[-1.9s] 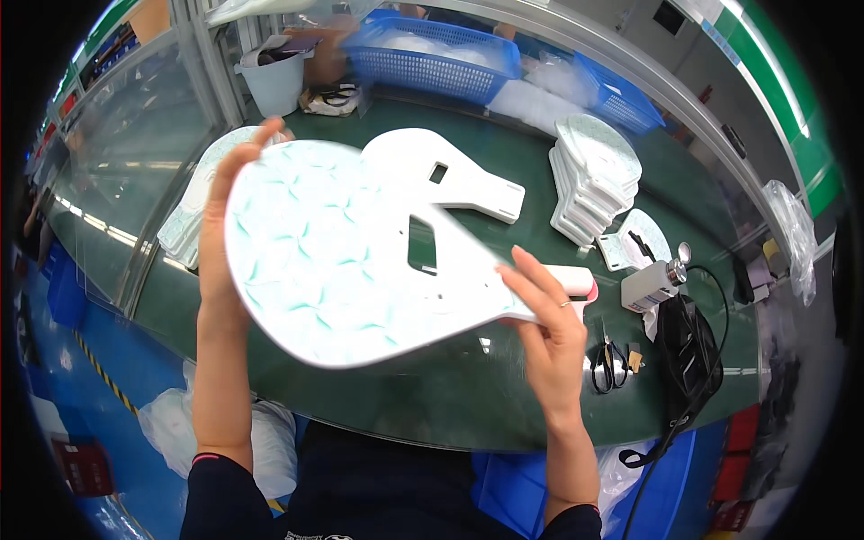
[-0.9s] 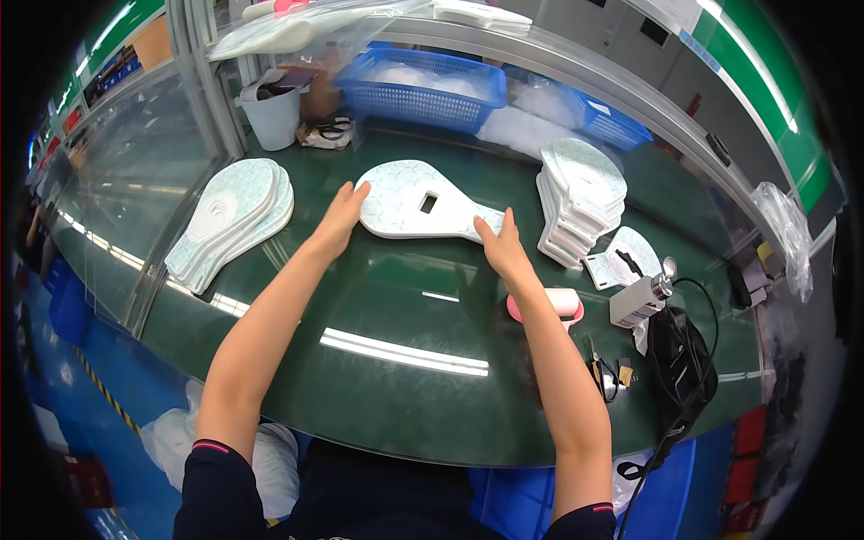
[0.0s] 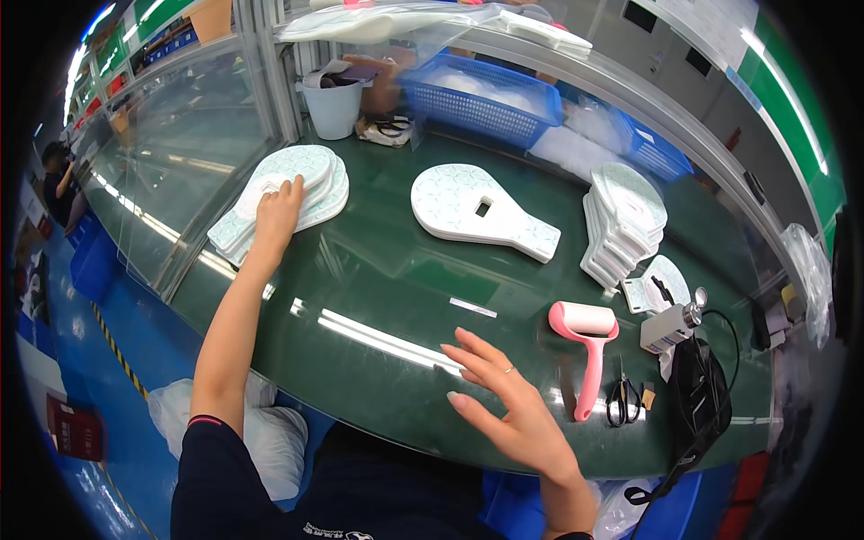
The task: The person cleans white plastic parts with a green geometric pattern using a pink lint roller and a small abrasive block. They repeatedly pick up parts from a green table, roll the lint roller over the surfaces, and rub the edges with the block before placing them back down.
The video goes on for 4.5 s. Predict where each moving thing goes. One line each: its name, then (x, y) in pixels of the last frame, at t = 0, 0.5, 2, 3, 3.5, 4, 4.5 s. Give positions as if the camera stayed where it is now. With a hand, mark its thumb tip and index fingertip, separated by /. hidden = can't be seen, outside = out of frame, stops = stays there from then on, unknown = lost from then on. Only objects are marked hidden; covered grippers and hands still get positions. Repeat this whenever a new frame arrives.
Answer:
white paddle-shaped plastic part with green pattern: (271, 188) (296, 194) (518, 372) (495, 415) (475, 435) (495, 364) (486, 366)
small tan abrasive block: (648, 394) (648, 394) (648, 394) (648, 394) (648, 394) (631, 389) (617, 384)
left hand: (302, 195)/(299, 181) (251, 165)/(258, 155) (403, 401)/(408, 385) (488, 377)/(470, 369) (460, 330)/(485, 383) (391, 299)/(408, 307) (391, 310)/(411, 314)
right hand: (459, 402)/(453, 352) (437, 410)/(437, 354) (619, 435)/(614, 374) (552, 458)/(555, 398) (556, 457)/(534, 410) (633, 379)/(642, 361) (617, 392)/(626, 386)

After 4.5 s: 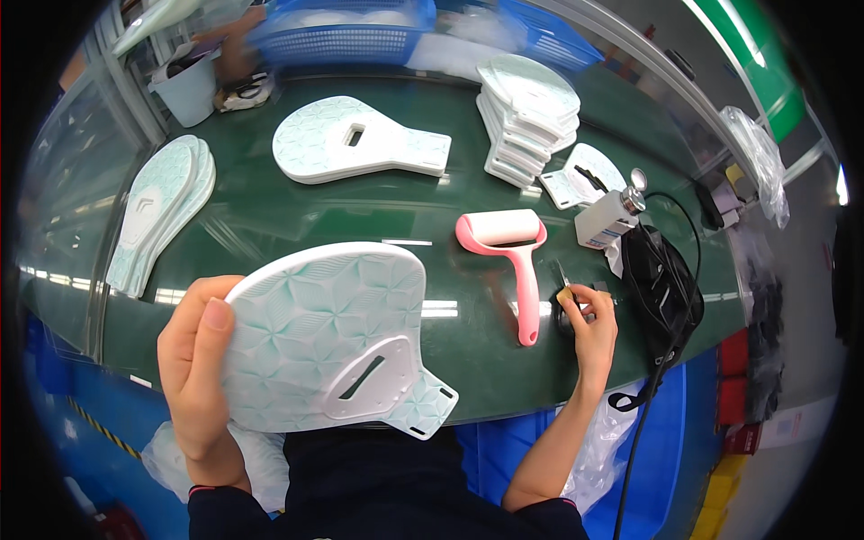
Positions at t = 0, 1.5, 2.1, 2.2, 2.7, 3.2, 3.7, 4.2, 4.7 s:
white paddle-shaped plastic part with green pattern: (335, 343) (323, 387) (361, 388) (367, 388) (364, 383) (377, 382) (342, 384) (372, 373) (428, 269)
small tan abrasive block: (567, 294) (400, 462) (405, 474) (415, 470) (391, 468) (405, 455) (585, 351) (526, 261) hidden
left hand: (222, 297)/(258, 290) (294, 415)/(310, 384) (316, 424)/(323, 389) (320, 426)/(327, 389) (326, 424)/(331, 390) (329, 417)/(332, 386) (281, 352)/(315, 342) (235, 273)/(294, 277) (233, 327)/(339, 286)
right hand: (569, 304)/(578, 296) (406, 516)/(429, 401) (349, 446)/(410, 439) (357, 448)/(418, 437) (342, 421)/(391, 424) (354, 427)/(393, 429) (608, 325)/(608, 318) (575, 384)/(473, 327) (649, 341)/(477, 262)

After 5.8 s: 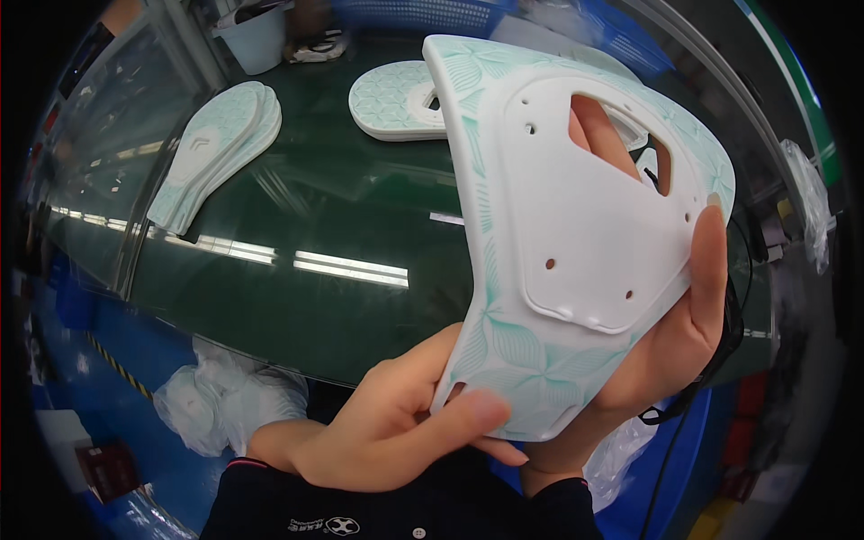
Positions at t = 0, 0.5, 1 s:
white paddle-shaped plastic part with green pattern: (578, 209) (604, 204) (629, 227)
left hand: (497, 404)/(525, 331) (508, 467)/(514, 445) (516, 493)/(540, 423)
right hand: (727, 202)/(611, 112) (754, 171)/(621, 91) (748, 183)/(628, 112)

